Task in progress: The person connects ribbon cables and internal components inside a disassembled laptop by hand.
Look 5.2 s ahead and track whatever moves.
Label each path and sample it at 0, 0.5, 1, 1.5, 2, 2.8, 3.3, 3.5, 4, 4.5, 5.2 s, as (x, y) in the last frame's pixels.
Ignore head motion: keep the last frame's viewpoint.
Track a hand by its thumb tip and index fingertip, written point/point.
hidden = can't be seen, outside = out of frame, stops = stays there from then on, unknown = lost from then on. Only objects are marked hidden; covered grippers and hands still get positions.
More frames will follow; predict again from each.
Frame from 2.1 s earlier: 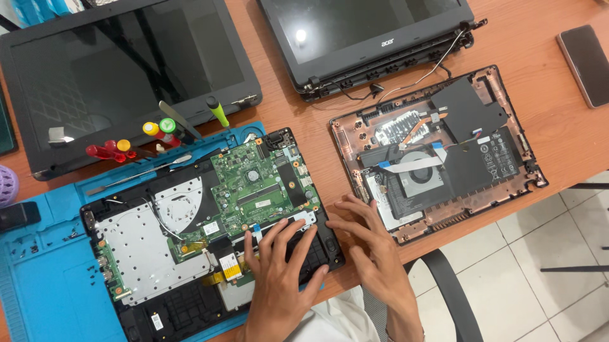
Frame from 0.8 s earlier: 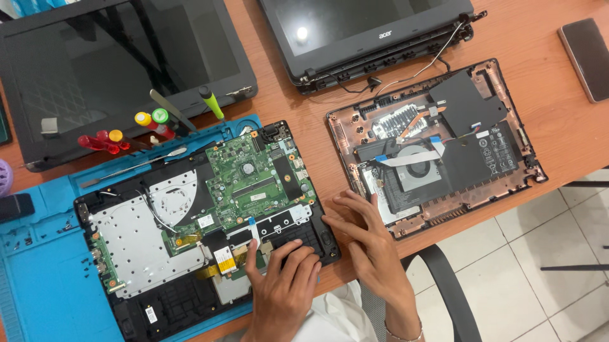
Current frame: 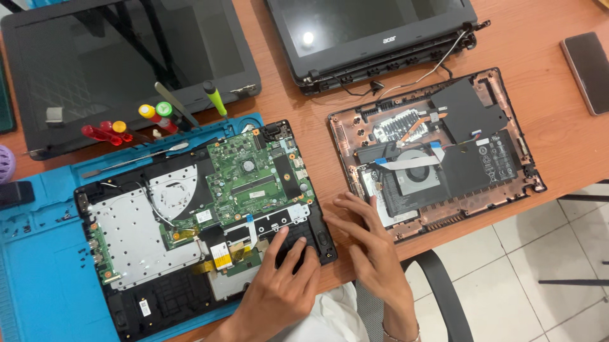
black speaker module with wire: (323, 239) (323, 239) (323, 239) (317, 242) (314, 236) (303, 222) (300, 223) (296, 225) (299, 245) (308, 239) (309, 240)
left hand: (308, 271)/(308, 263) (315, 272)/(311, 258) (321, 274)/(316, 263) (318, 283)/(310, 275) (299, 277)/(294, 266) (267, 255)/(267, 235) (256, 252)/(259, 234) (245, 252)/(250, 236) (242, 262)/(251, 236) (243, 260)/(235, 238) (238, 265)/(232, 250)
right hand: (357, 245)/(326, 218) (356, 244)/(328, 217) (332, 236)/(324, 220) (322, 246)/(321, 231) (319, 243)/(320, 225) (307, 230)/(310, 209) (304, 231)/(305, 210) (299, 234)/(299, 213) (271, 251)/(264, 220) (284, 238)/(273, 228) (274, 245)/(273, 233)

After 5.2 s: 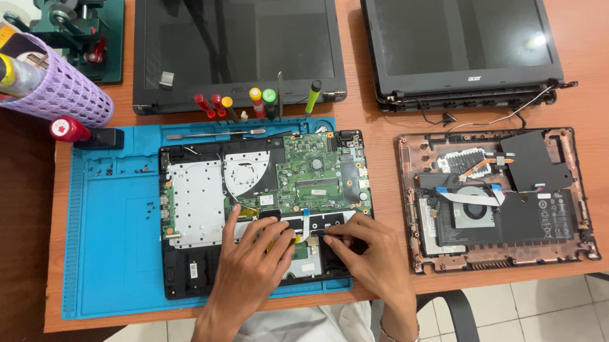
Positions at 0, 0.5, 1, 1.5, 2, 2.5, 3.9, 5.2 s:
black speaker module with wire: (356, 245) (350, 242) (349, 245) (350, 255) (341, 260) (330, 252) (322, 260) (313, 261)
left hand: (290, 251)/(289, 235) (293, 250)/(289, 233) (294, 241)/(291, 231) (299, 239)/(291, 232) (298, 239)/(290, 232) (284, 252)/(281, 239) (281, 244)/(284, 237) (276, 253)/(281, 240)
right hand: (329, 240)/(330, 229) (325, 235)/(328, 231) (325, 238)/(329, 234) (325, 246)/(331, 241) (320, 252)/(321, 245) (317, 244)/(318, 237) (312, 248)/(309, 238) (312, 242)/(314, 220)

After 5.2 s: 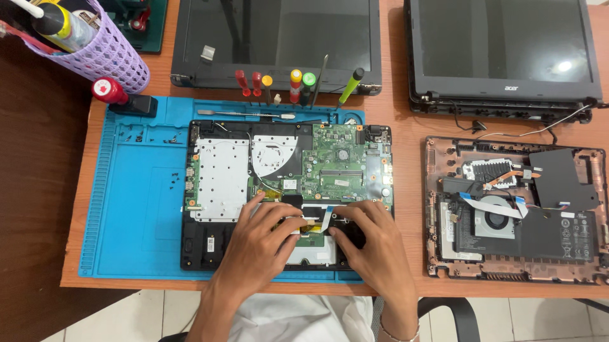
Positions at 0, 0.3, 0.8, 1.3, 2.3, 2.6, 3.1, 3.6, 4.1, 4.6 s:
right hand: (333, 230)/(337, 209) (330, 238)/(329, 218) (310, 245)/(310, 207) (307, 240)/(320, 198) (308, 241)/(323, 194) (308, 242)/(324, 193) stops

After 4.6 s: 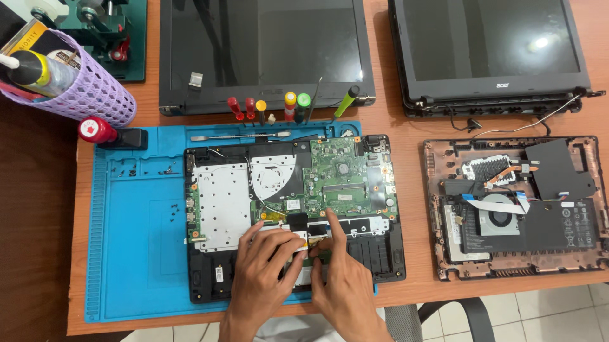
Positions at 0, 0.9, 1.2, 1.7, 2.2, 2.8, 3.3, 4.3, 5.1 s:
right hand: (318, 262)/(335, 211) (319, 262)/(338, 210) (316, 263)/(329, 212) (318, 269)/(329, 209) (321, 264)/(344, 212) (320, 263)/(336, 211) (320, 264)/(338, 208) (325, 253)/(339, 223) (330, 249)/(336, 246)

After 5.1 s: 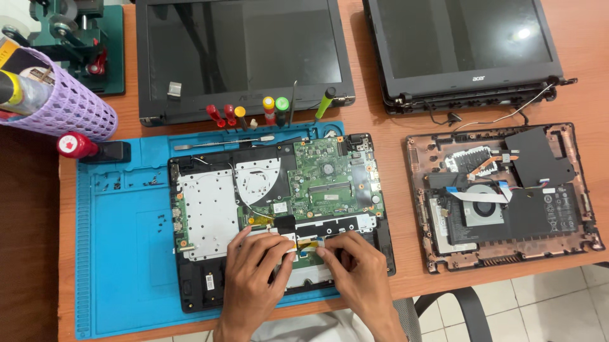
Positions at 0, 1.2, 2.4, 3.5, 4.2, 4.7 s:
short white ribbon cable with blue tips: (317, 244) (313, 245) (313, 245) (385, 235) (517, 210) (522, 208)
left hand: (291, 256)/(290, 245) (292, 256)/(291, 245) (291, 257)/(290, 245) (354, 245)/(351, 244) (486, 225)/(479, 222) (480, 221)/(471, 216)
right hand: (320, 250)/(326, 247) (318, 249)/(322, 240) (325, 242)/(328, 235) (378, 240)/(381, 230) (497, 222)/(499, 209) (505, 220)/(510, 208)

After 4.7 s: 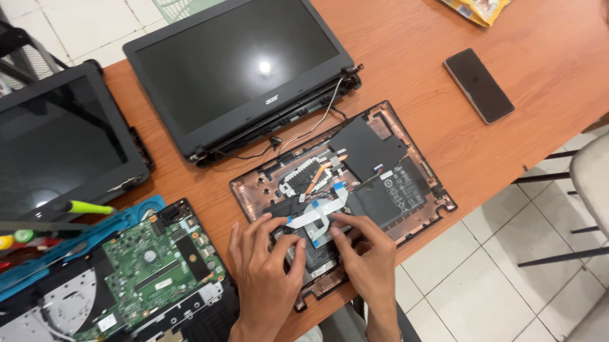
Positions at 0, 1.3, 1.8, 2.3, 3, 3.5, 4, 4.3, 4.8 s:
black speaker module with wire: hidden outside outside outside outside (204, 335) (203, 332) outside outside
short white ribbon cable with blue tips: (323, 223) (286, 237) stops
left hand: (303, 245)/(296, 244) outside outside outside outside outside outside outside outside
right hand: (333, 230)/(334, 216) outside/(145, 338) (155, 338)/(141, 329) outside outside/(135, 340) (185, 334)/(176, 318) (186, 328)/(178, 319) outside/(176, 337) outside

